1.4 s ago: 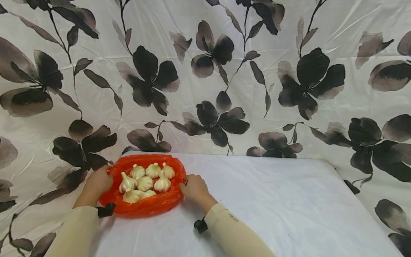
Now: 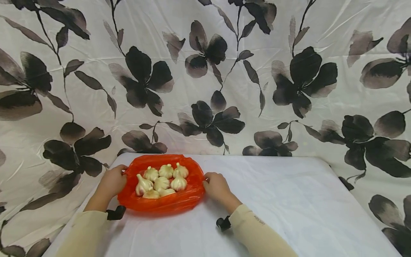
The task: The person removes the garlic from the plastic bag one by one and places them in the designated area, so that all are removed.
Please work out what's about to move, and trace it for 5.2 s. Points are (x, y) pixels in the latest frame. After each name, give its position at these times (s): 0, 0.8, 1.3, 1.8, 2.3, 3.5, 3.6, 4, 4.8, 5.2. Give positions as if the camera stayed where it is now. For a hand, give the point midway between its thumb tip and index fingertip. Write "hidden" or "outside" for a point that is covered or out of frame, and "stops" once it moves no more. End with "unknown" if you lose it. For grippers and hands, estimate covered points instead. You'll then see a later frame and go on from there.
red plastic bag of garlic: (162, 185) (188, 184) (204, 185) (220, 186) (228, 186) (222, 188) stops
white garlic bulb: (179, 183) (203, 184) (218, 184) (232, 186) (238, 186) stops
white garlic bulb: (167, 192) (194, 192) (209, 194) (224, 195) (231, 195) (230, 200) stops
white garlic bulb: (180, 171) (204, 172) (218, 173) (231, 173) (237, 174) stops
left hand: (122, 172) (152, 170) (170, 170) (184, 173) (188, 173) (183, 171) (184, 171) (187, 168) (184, 171) (185, 171)
right hand: (197, 180) (222, 180) (237, 180) (252, 182) (260, 183) (246, 184) (246, 181) (246, 173) (234, 171) (230, 172)

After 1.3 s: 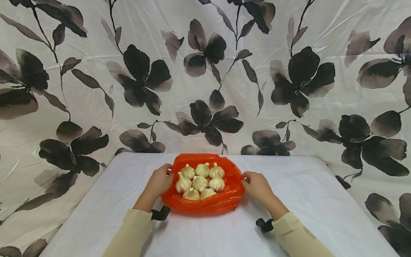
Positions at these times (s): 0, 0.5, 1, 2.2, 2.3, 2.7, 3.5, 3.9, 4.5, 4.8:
red plastic bag of garlic: (202, 184) (218, 186) (226, 186) (221, 187) stops
white garlic bulb: (217, 183) (230, 185) (237, 186) (236, 186) (236, 186) (236, 186) (236, 186) (236, 186) (234, 185) (236, 182)
white garlic bulb: (207, 193) (222, 194) (230, 194) (228, 199) stops
white garlic bulb: (216, 172) (229, 173) (236, 173) stops
left hand: (169, 170) (182, 172) stops
right hand: (235, 179) (251, 181) (258, 182) (245, 183) (244, 180) (245, 172) (233, 170) (229, 172) stops

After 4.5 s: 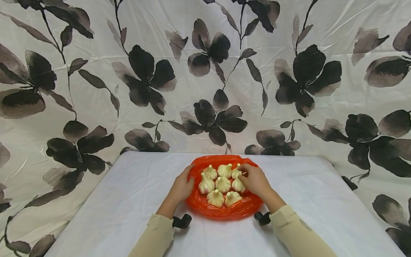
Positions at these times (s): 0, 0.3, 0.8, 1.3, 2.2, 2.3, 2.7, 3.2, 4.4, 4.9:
white garlic bulb: (238, 185) (240, 182) (247, 175) (256, 169) (287, 169) (289, 169) (301, 173) (313, 177) stops
right hand: (231, 172) (233, 170) (238, 163) (251, 156) (282, 156) (284, 156) (297, 161) (309, 166) (311, 166) (310, 163)

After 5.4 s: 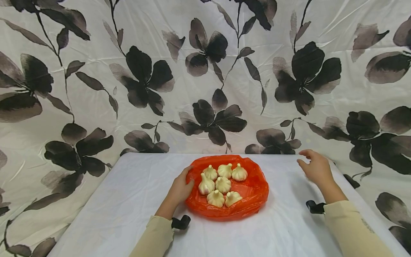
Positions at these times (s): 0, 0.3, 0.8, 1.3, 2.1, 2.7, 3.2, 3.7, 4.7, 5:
white garlic bulb: (233, 198) (233, 198) (233, 198) (233, 198) (233, 198) (233, 198) (231, 200) (230, 198) (240, 185) (247, 178)
right hand: (291, 156) (279, 155) (259, 161) (244, 170) (229, 184) (222, 192) (222, 196) (222, 194) (233, 176) (240, 170)

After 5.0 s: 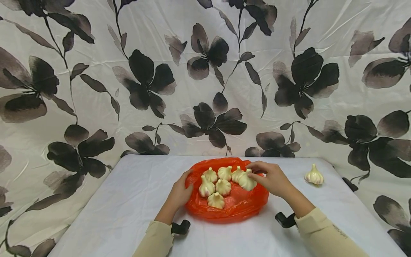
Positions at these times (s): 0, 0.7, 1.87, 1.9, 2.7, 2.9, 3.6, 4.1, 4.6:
white garlic bulb: (247, 181) (267, 171) (293, 170) (294, 170) (300, 176) stops
right hand: (241, 172) (261, 162) (289, 159) (289, 159) (295, 165) (296, 166) (295, 167) (294, 165) (293, 165)

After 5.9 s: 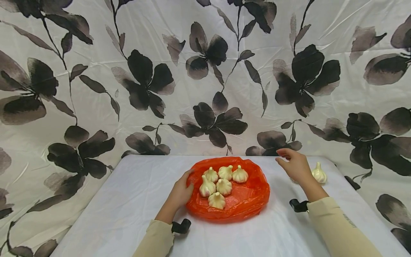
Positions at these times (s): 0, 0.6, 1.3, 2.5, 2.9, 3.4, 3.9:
right hand: (270, 154) (251, 154) (238, 157) (231, 166) (231, 167) (234, 165) (238, 161)

